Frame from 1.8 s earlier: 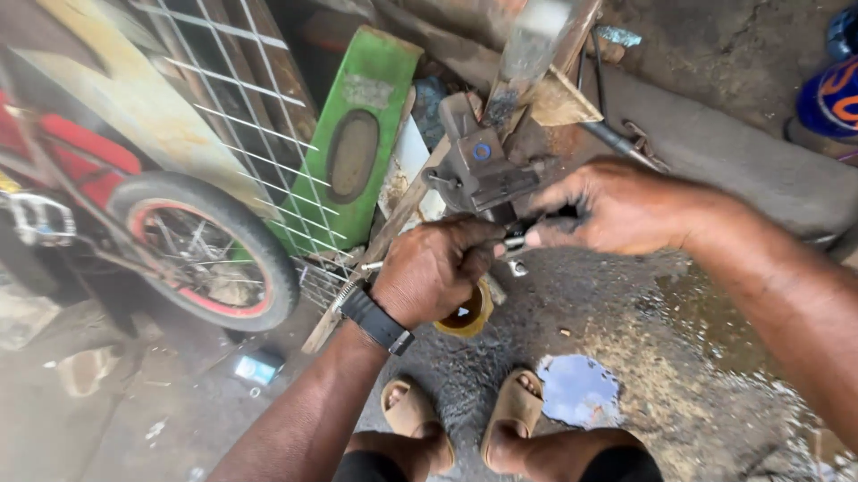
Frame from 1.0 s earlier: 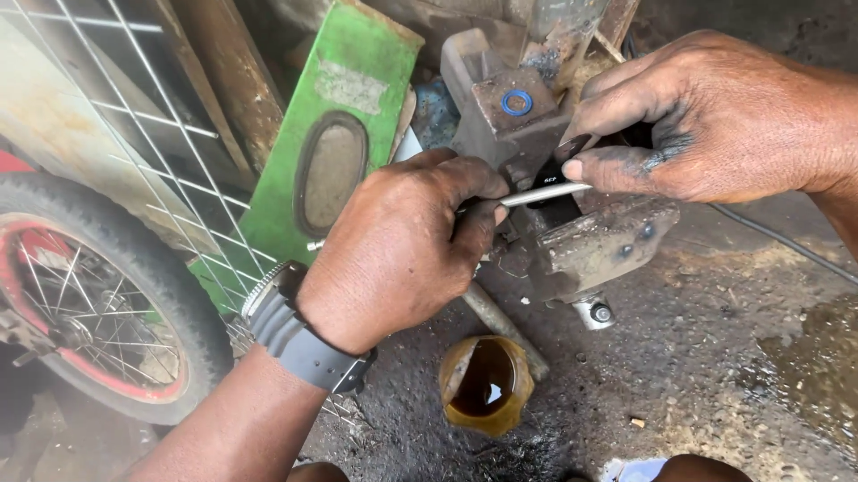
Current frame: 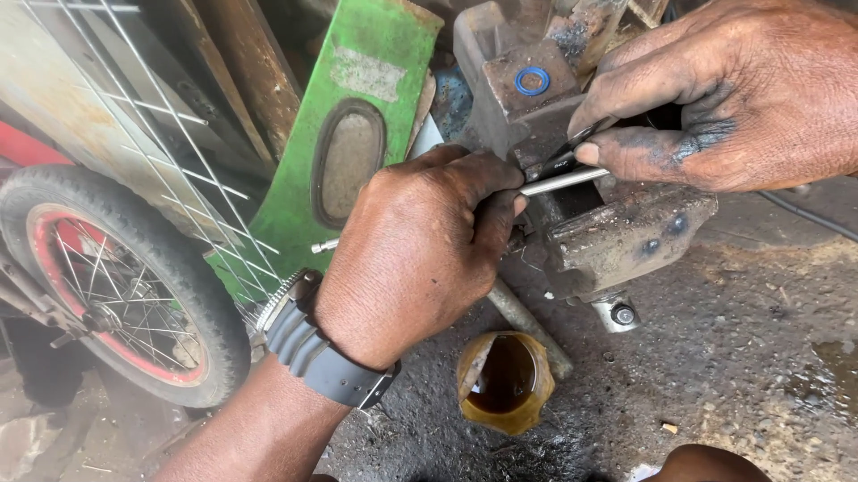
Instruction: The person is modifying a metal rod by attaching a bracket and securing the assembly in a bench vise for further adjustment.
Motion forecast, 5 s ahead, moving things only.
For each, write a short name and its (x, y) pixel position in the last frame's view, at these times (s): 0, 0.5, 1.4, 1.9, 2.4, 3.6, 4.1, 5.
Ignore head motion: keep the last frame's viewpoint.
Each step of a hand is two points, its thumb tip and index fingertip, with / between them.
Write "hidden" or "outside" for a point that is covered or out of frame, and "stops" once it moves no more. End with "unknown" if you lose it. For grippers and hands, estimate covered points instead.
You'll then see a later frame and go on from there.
long silver metal rod: (536, 187) (546, 183) (549, 183) (552, 186) (554, 184) (572, 182) (577, 183) (562, 182)
steel bench vise handle: (621, 315) (621, 315) (621, 315) (621, 315) (621, 315) (621, 315) (621, 315) (603, 323)
left hand: (508, 201)/(518, 194) (514, 197)/(523, 195) (517, 197)/(519, 207) (523, 200)/(524, 196) (523, 201)/(527, 189) (524, 212)/(527, 188) stops
right hand: (604, 165)/(566, 139) (587, 151)/(576, 157) (587, 146)/(576, 154) (593, 153)/(567, 155) (590, 152)/(577, 170) (693, 270)/(680, 275) (621, 335)/(624, 314) (608, 357)/(636, 320)

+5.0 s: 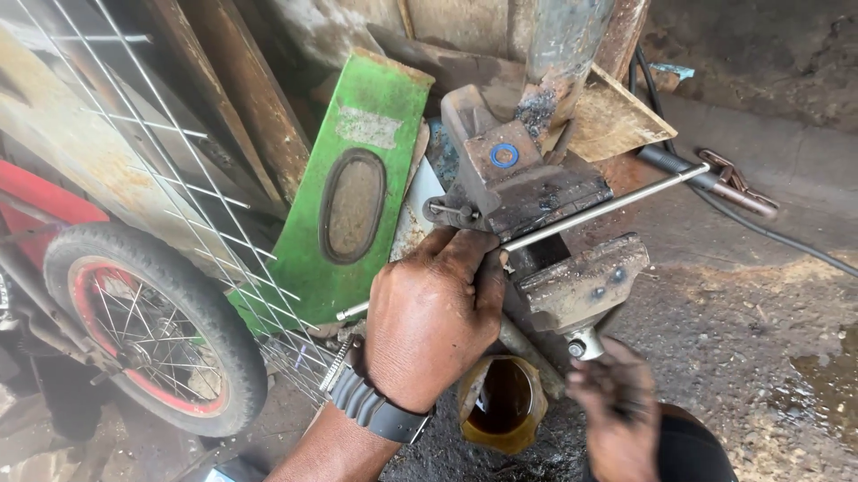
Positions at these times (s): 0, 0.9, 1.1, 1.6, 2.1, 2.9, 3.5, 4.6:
long silver metal rod: (523, 241) (522, 243) (521, 246) (517, 246) (523, 245) (521, 248) (518, 244) (505, 267)
steel bench vise handle: (582, 348) (615, 360) (632, 321) (579, 343) (525, 345) (516, 358) (502, 343) (616, 357)
left hand: (495, 267)/(495, 241) (496, 267)/(494, 247) (494, 271)/(494, 247) (494, 268)/(494, 248) (493, 266)/(494, 245) (489, 269)/(493, 248) (486, 266)/(493, 245) (691, 414)/(721, 342)
right hand: (585, 380)/(609, 345) (579, 442)/(579, 344) (601, 367)/(630, 316) (569, 368)/(587, 309) (522, 378)/(511, 343) (505, 431)/(513, 356) (491, 387)/(491, 335) (569, 339)/(572, 321)

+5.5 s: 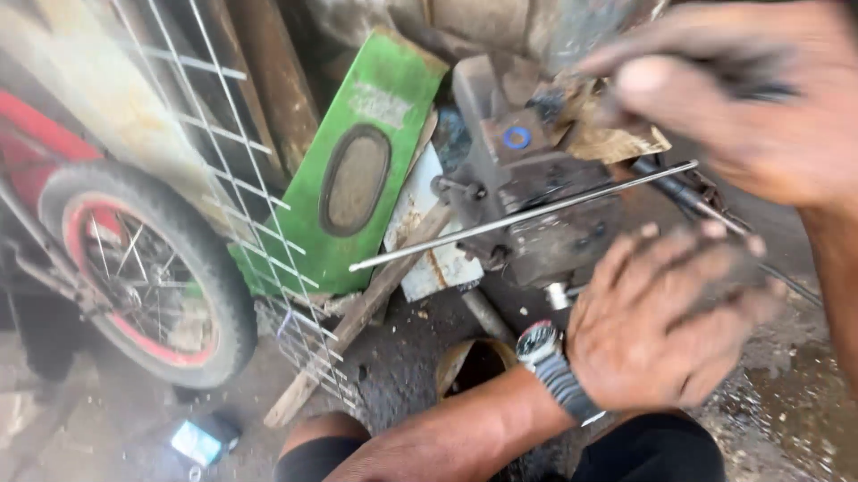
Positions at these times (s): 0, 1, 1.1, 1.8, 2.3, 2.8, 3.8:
small black metal bracket: hidden hidden hidden hidden hidden (576, 222) (563, 239)
steel bench vise handle: (566, 293) (566, 293) (566, 293) (566, 293) (581, 254) (662, 250) (668, 259)
left hand: (736, 324)/(777, 282) outside outside (455, 251)/(481, 287) (444, 280)/(493, 307) (595, 220)/(575, 274) (588, 245)/(583, 296)
right hand: (634, 67)/(592, 65) (437, 176)/(456, 135) (440, 174)/(454, 133) (457, 214)/(453, 181) (460, 172)/(463, 166) (597, 219)/(586, 191) (576, 232)/(579, 189)

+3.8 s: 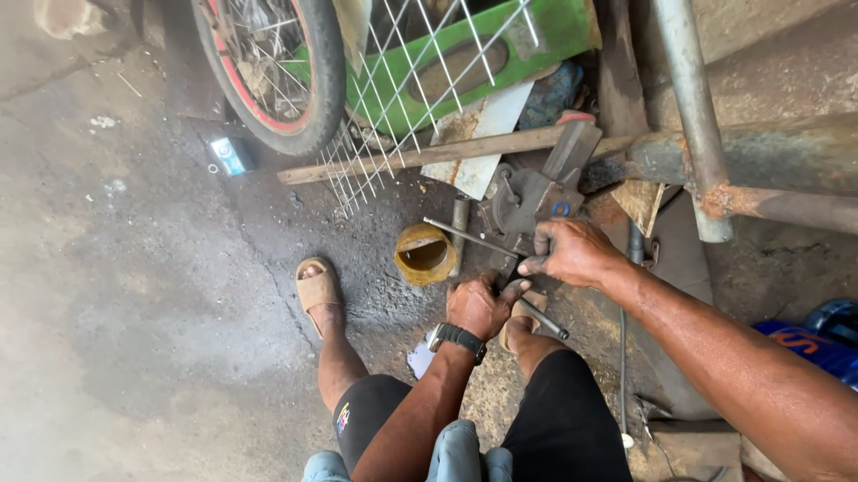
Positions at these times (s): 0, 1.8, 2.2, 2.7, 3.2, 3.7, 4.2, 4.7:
steel bench vise handle: (539, 316) (536, 317) (536, 317) (527, 311) (520, 305) (522, 301) (488, 275) (488, 275)
left hand: (522, 282)/(501, 293) (495, 291)/(485, 269) (525, 275)/(505, 249) (504, 264)/(497, 249) (486, 274)/(495, 280) (499, 277)/(493, 268) (395, 213)/(403, 216) (405, 219)/(406, 216)
right hand: (522, 275)/(544, 256) outside (595, 308)/(606, 294) (549, 306)/(534, 312) (540, 322)/(533, 309) (539, 319)/(539, 313) (531, 272)/(576, 233) (535, 273)/(570, 237)

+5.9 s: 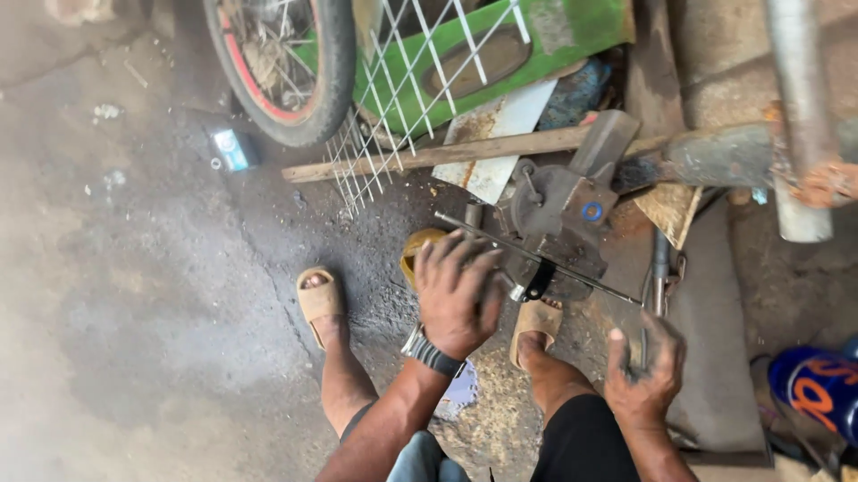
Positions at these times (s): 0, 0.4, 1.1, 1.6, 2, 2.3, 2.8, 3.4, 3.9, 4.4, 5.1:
long silver metal rod: (538, 258) (547, 263) (559, 259) (551, 260) (549, 262) (551, 262) (504, 337) (498, 340) (475, 340) (465, 340) (455, 375)
small black metal bracket: (540, 278) (536, 266) (551, 268) (545, 272) (545, 278) (546, 277) (498, 323) (488, 322) (469, 321) (467, 325) (458, 371)
steel bench vise handle: (511, 285) (511, 285) (522, 283) (570, 287) (563, 307) (527, 305) stops
left hand: (502, 275)/(494, 253) (549, 266)/(510, 261) (551, 278)/(524, 252) (549, 280)/(509, 255) (547, 288)/(507, 254) (544, 279)/(505, 252) (485, 345)/(497, 332) (477, 321)/(495, 310) (460, 321)/(470, 306) (454, 317)/(462, 304) (448, 373)/(462, 366)
right hand: (615, 333)/(639, 316) (531, 358)/(525, 357) (443, 241)/(446, 243) (501, 269)/(505, 268) (581, 337)/(616, 335) (436, 285)/(446, 267) (487, 335)/(515, 321) (476, 336)/(490, 324) (455, 330)/(483, 313) (455, 337)/(478, 322) (455, 375)/(469, 347)

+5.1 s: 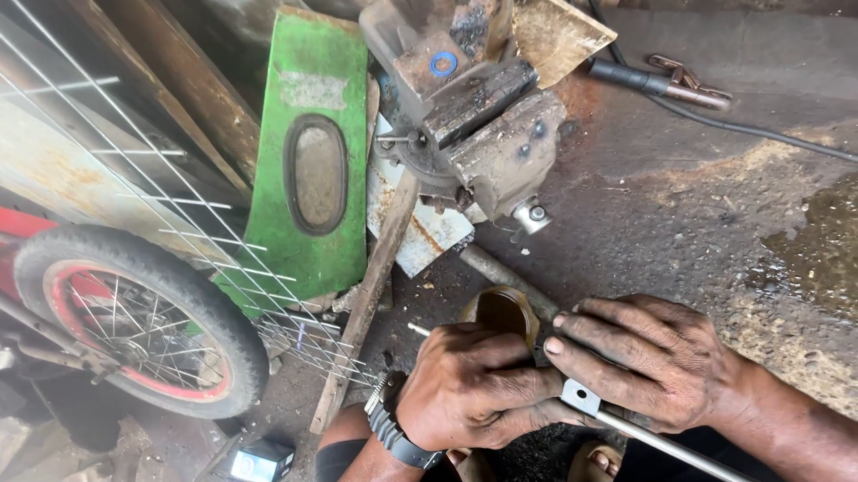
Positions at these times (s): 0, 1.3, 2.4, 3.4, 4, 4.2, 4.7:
long silver metal rod: (590, 410) (457, 278) (562, 280) (559, 274) (583, 287) (584, 285) (565, 278)
small black metal bracket: (581, 396) (477, 333) (535, 317) (534, 317) (577, 329) (580, 326) (549, 332)
left hand: (562, 419)/(569, 382) (461, 315)/(480, 327) (525, 316)/(515, 337) (533, 320)/(521, 293) (550, 323)/(541, 327) (553, 321)/(542, 323) (531, 320)/(529, 313)
right hand: (596, 409)/(554, 349) (474, 353)/(492, 303) (531, 340)/(540, 316) (536, 336)/(528, 300) (560, 338)/(564, 323) (563, 334)/(552, 308) (547, 367)/(532, 292)

